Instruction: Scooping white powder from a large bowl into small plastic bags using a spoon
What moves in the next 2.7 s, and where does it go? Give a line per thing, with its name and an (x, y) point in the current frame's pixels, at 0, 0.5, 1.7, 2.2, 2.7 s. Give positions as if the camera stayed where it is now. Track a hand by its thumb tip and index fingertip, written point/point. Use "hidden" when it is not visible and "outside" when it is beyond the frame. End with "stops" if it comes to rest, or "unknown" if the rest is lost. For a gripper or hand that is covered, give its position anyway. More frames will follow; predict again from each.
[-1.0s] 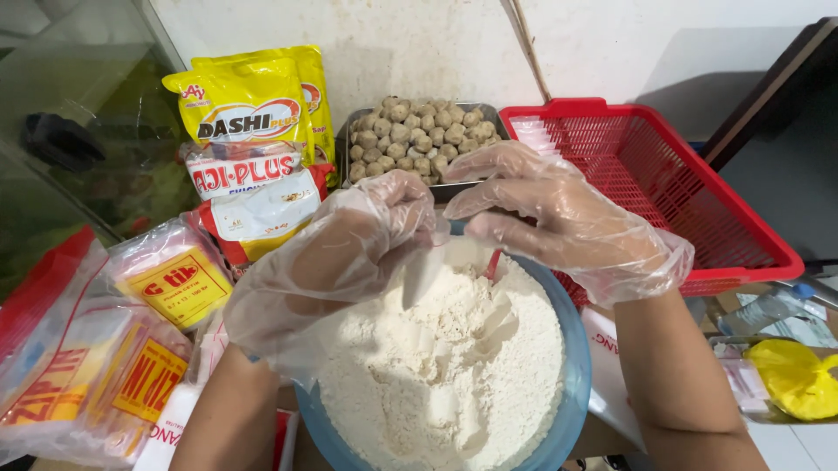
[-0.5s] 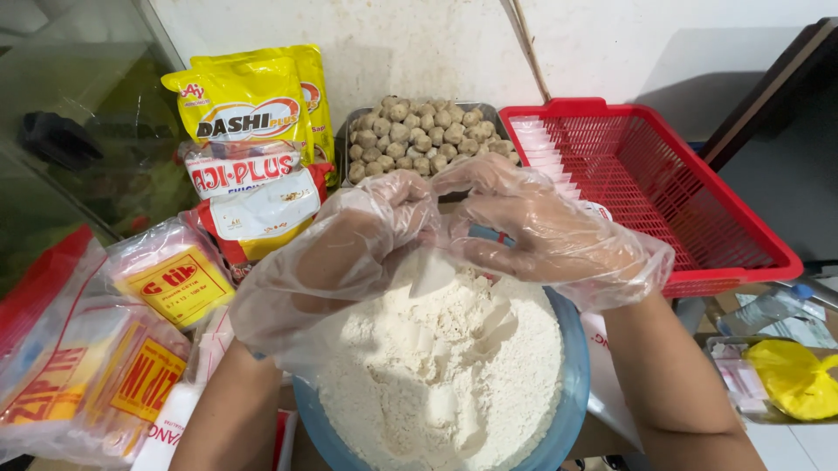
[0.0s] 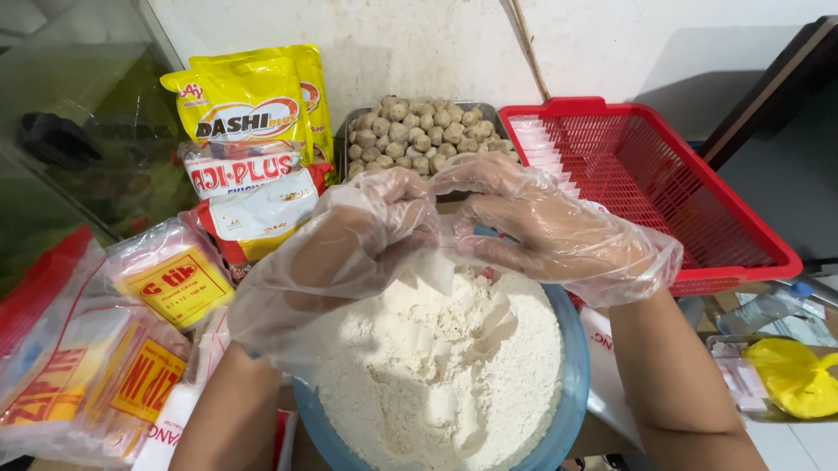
small clear zip bag of white powder: (437, 263) (448, 276) (443, 257) (440, 246) (442, 238)
left hand: (436, 235)/(424, 217) (436, 252)/(436, 245) (400, 228)/(381, 253) (352, 223)/(401, 228) (366, 182)/(420, 177)
right hand: (461, 253)/(453, 240) (458, 253)/(455, 235) (463, 235)/(456, 227) (456, 222)/(469, 231) (466, 209)/(488, 185)

